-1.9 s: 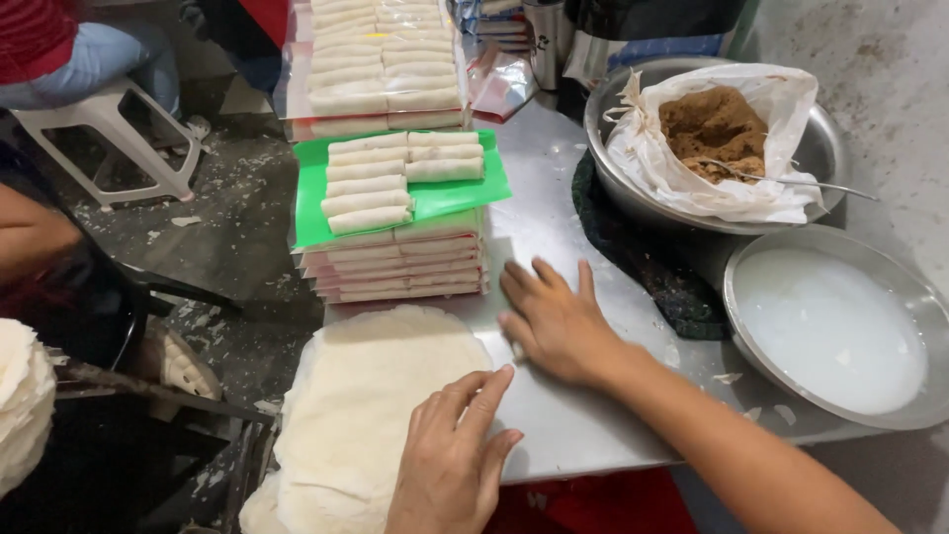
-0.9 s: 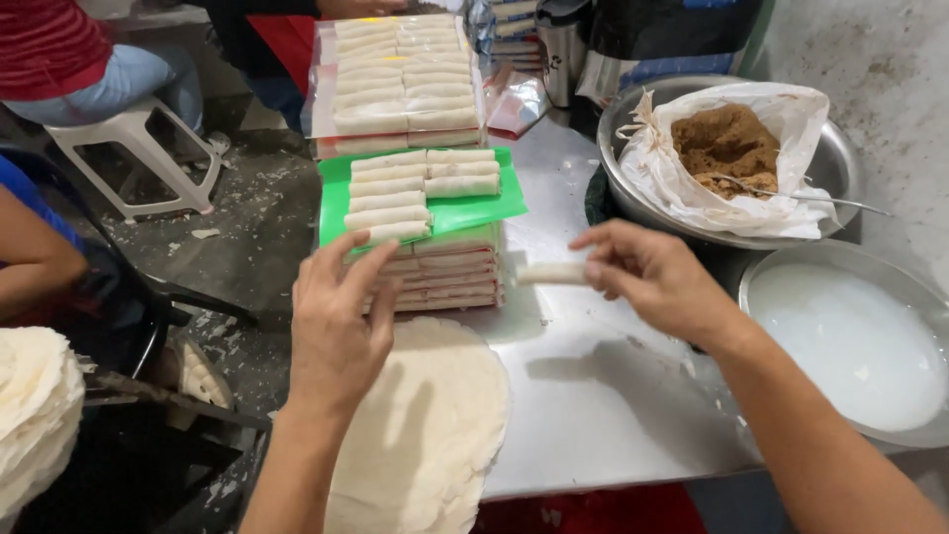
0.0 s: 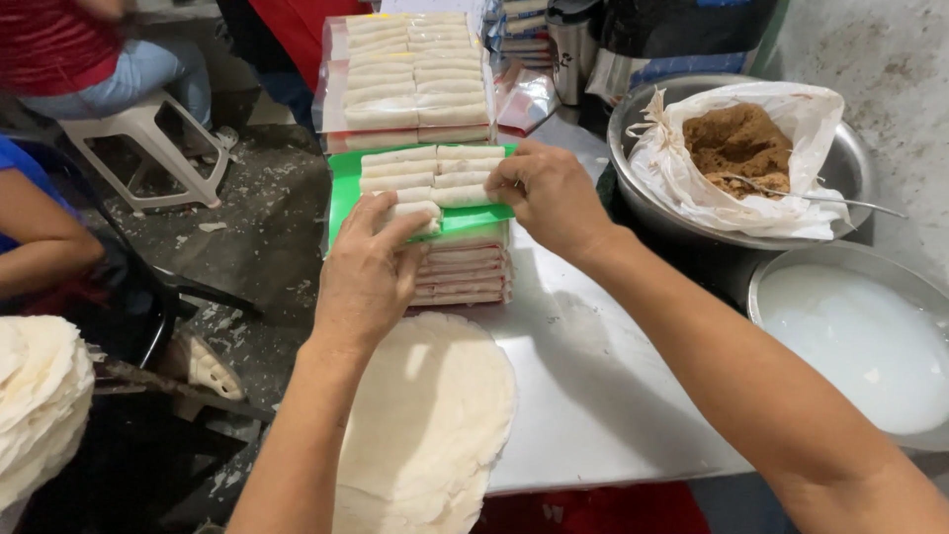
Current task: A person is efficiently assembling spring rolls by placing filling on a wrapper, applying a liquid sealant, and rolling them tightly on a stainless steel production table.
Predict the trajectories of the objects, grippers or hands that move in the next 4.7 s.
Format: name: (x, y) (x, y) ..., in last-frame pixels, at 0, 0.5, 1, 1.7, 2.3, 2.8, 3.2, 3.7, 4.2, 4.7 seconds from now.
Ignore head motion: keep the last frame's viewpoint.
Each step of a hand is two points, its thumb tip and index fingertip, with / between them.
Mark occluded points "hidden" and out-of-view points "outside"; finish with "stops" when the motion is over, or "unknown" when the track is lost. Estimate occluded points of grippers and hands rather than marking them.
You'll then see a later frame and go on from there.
thin spring roll wrapper: hidden (407, 419) (473, 438) (598, 380) (637, 387) (626, 388) (630, 389) stops
left hand: (425, 247)/(428, 221) (314, 444)/(296, 440) (399, 407)/(393, 403) (510, 354)/(509, 311) (571, 393)/(567, 331) (579, 390)/(556, 334) (582, 398)/(556, 342) (594, 405)/(566, 354) (586, 409)/(568, 366) (586, 408)/(584, 377)
right hand: (497, 187)/(491, 186) (408, 529)/(408, 476) (466, 379)/(453, 379) (600, 485)/(602, 466) (573, 416)/(586, 376) (588, 411)/(583, 380) (585, 416)/(583, 391) (588, 420)/(586, 383) (588, 432)/(588, 373) (600, 415)/(592, 370)

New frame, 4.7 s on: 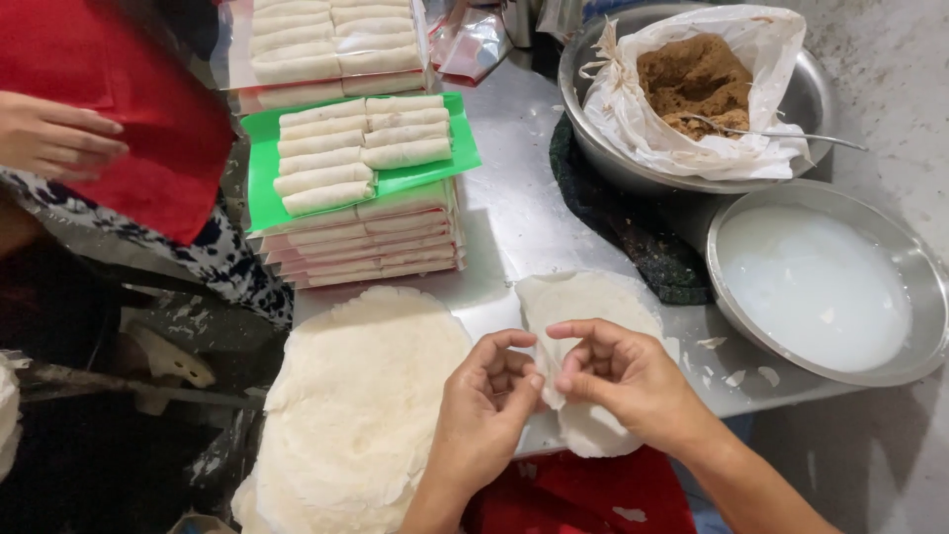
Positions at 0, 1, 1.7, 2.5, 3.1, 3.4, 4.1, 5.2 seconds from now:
thin spring roll wrapper: (590, 356) (579, 372) (584, 398) (572, 413) (556, 412) (574, 390) (663, 372) (559, 331)
thin spring roll wrapper: hidden hidden hidden hidden hidden (506, 419) (447, 408) (374, 389)
left hand: (540, 376)/(537, 343) (520, 378)/(527, 367) (513, 383)/(536, 376) (514, 379)/(540, 365) (535, 358)/(551, 357) (493, 357)/(509, 351) (362, 368)/(376, 364) (291, 366)/(267, 327)
right hand: (557, 381)/(547, 334) (574, 347)/(566, 346) (574, 358)/(564, 326) (568, 352)/(553, 345) (566, 364)/(559, 375) (604, 324)/(596, 341) (767, 280)/(740, 293) (636, 333)/(629, 287)

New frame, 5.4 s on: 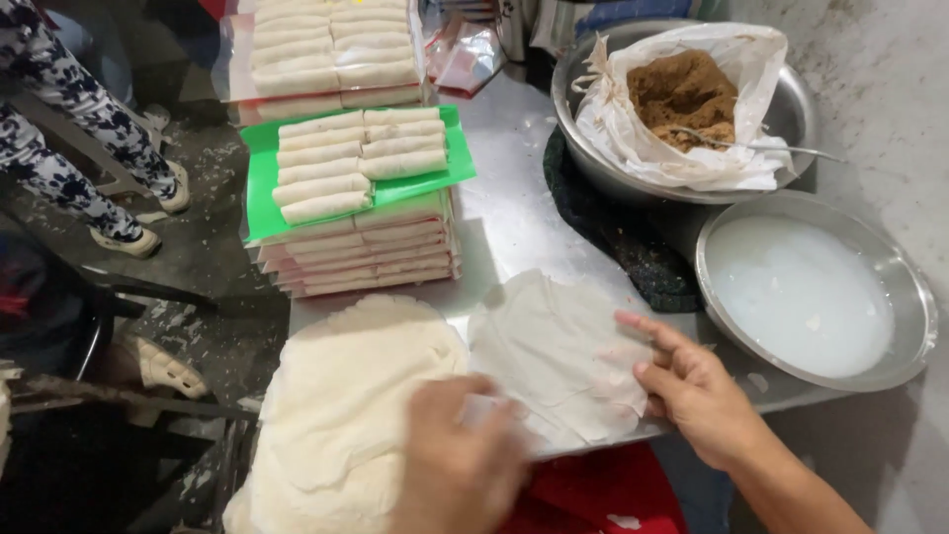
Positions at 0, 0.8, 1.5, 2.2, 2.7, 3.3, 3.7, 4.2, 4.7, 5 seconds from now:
thin spring roll wrapper: (560, 356) (636, 365) (573, 368) (568, 379) (553, 386) (569, 386) (581, 389) (576, 381) stops
metal fork: (759, 147) (759, 147) (759, 147) (759, 147) (759, 147) (759, 147) (753, 150) (742, 68) (742, 104) (789, 89)
left hand: (520, 429)/(515, 409) (607, 384)/(619, 357) (503, 432)/(522, 424) (555, 442)/(558, 460) (550, 450)/(562, 464) (550, 448)/(560, 469) (585, 484)/(564, 473) (575, 463)/(555, 467) (544, 440)/(562, 455) (537, 442)/(561, 461)
right hand: (637, 365)/(620, 317) (663, 351)/(649, 333) (617, 435)/(594, 436) (602, 369)/(594, 288) (504, 393)/(499, 324) (587, 309)/(589, 277) (801, 165)/(779, 168) (761, 81)/(746, 80) (760, 100)/(755, 112) (844, 95)/(818, 100)

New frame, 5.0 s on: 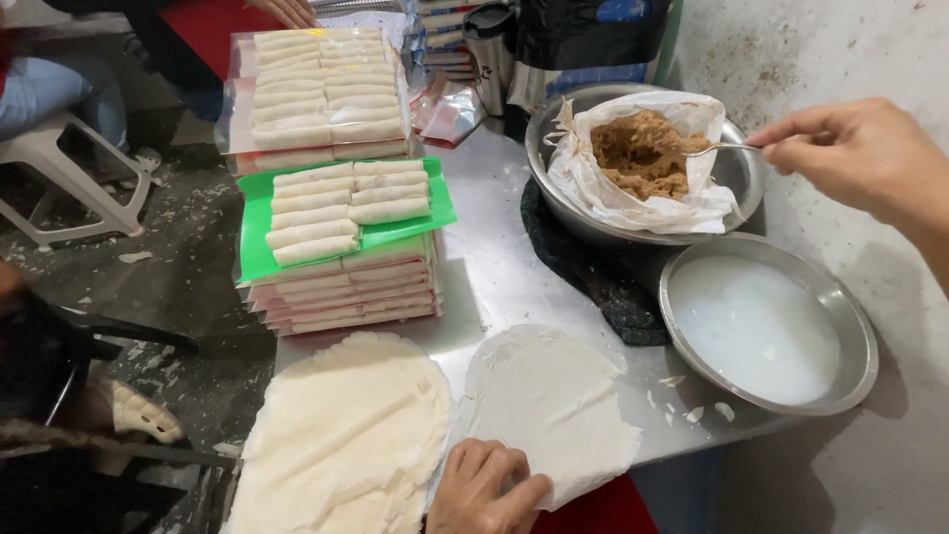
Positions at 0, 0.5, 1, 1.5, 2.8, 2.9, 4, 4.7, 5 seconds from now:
thin spring roll wrapper: (546, 412) (550, 397) (542, 406) (543, 408) (540, 384) (540, 389) (540, 384) (531, 393) (528, 395)
metal fork: (727, 145) (598, 440) (585, 439) (598, 419) (693, 186) stops
left hand: (516, 471)/(539, 490) (532, 439)/(538, 447) (532, 474)/(531, 486) (527, 477)/(529, 489) (525, 432)/(535, 438) (530, 445)/(537, 441) (513, 440)/(528, 414) (521, 434)/(529, 431) (522, 409)/(517, 411)
right hand: (770, 152)/(751, 156) (646, 453)/(598, 440) (644, 444)/(598, 433) (652, 432)/(607, 420) (548, 435)/(551, 436) (548, 444)/(557, 451) (557, 413)/(528, 380) (551, 433)/(539, 407) (548, 416)/(531, 397)

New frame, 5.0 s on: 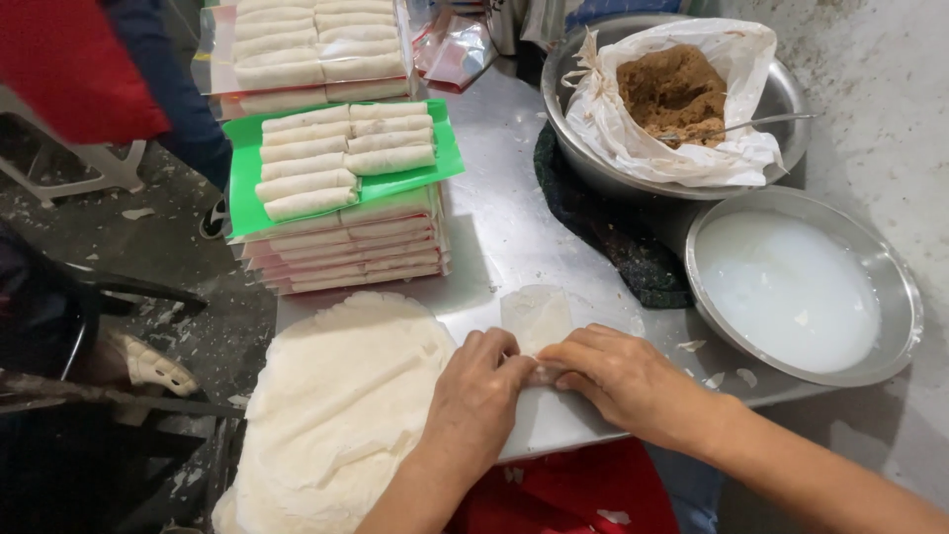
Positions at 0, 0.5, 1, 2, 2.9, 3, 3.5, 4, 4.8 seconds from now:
thin spring roll wrapper: (538, 356) (539, 334) (538, 320) (530, 286) (385, 178) (383, 176) (390, 172) stops
thin spring roll wrapper: (351, 392) (351, 392) (351, 392) (351, 392) (351, 392) (351, 392) (347, 400) (517, 412) (534, 375)
left hand: (531, 370)/(525, 372) (488, 358)/(514, 362) (479, 352)/(510, 340) (535, 302)/(507, 262) (359, 226)/(364, 214) (361, 228)/(363, 214) (370, 437)/(343, 403) (427, 351)/(426, 340) (547, 458)/(552, 442)
right hand: (558, 378)/(542, 359) (563, 354)/(546, 342) (562, 341)/(548, 327) (539, 301)/(536, 275) (410, 177)/(409, 163) (411, 172)/(411, 166) (376, 449)/(391, 446) (537, 307)/(532, 312) (593, 353)/(592, 291)

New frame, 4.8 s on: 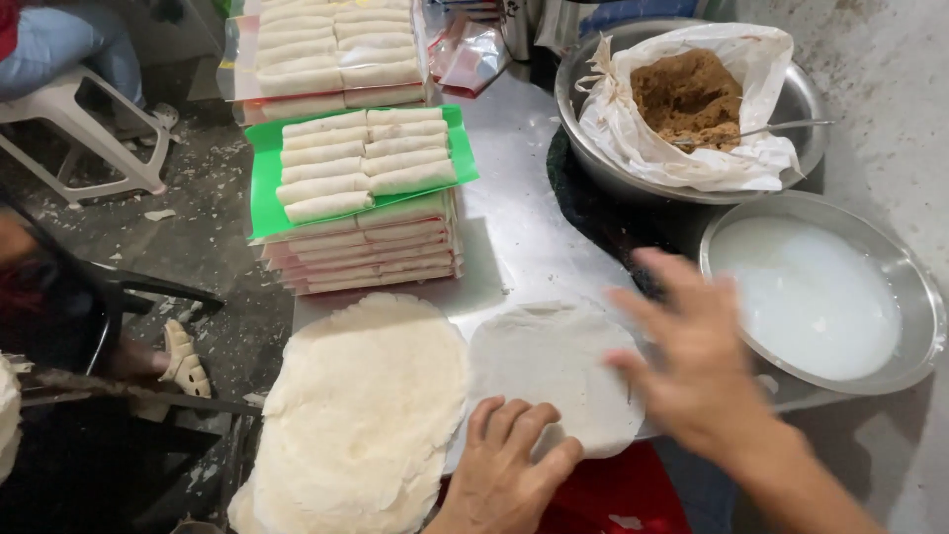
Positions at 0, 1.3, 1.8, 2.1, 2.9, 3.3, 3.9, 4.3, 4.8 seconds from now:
thin spring roll wrapper: (552, 378) (559, 387) (562, 381) (558, 381) (556, 374) (552, 376) (555, 377) (559, 360) (555, 349)
metal fork: (752, 132) (753, 118) (737, 95) (746, 97) (659, 388) (596, 412) (601, 393) (750, 87) (756, 121)
left hand: (564, 461)/(570, 445) (544, 443)/(553, 462) (543, 434)/(554, 458) (543, 435)/(552, 458) (548, 433)/(556, 443) (547, 449)/(549, 450) (549, 450)/(547, 452) (560, 402)/(549, 402) (540, 366)/(541, 354)
right hand: (611, 357)/(611, 295) (789, 128)/(779, 119) (766, 75)/(768, 103) (763, 93)/(753, 99) (719, 391)/(667, 384) (652, 416)/(602, 410) (661, 406)/(607, 386) (824, 90)/(788, 80) (572, 372)/(554, 352)

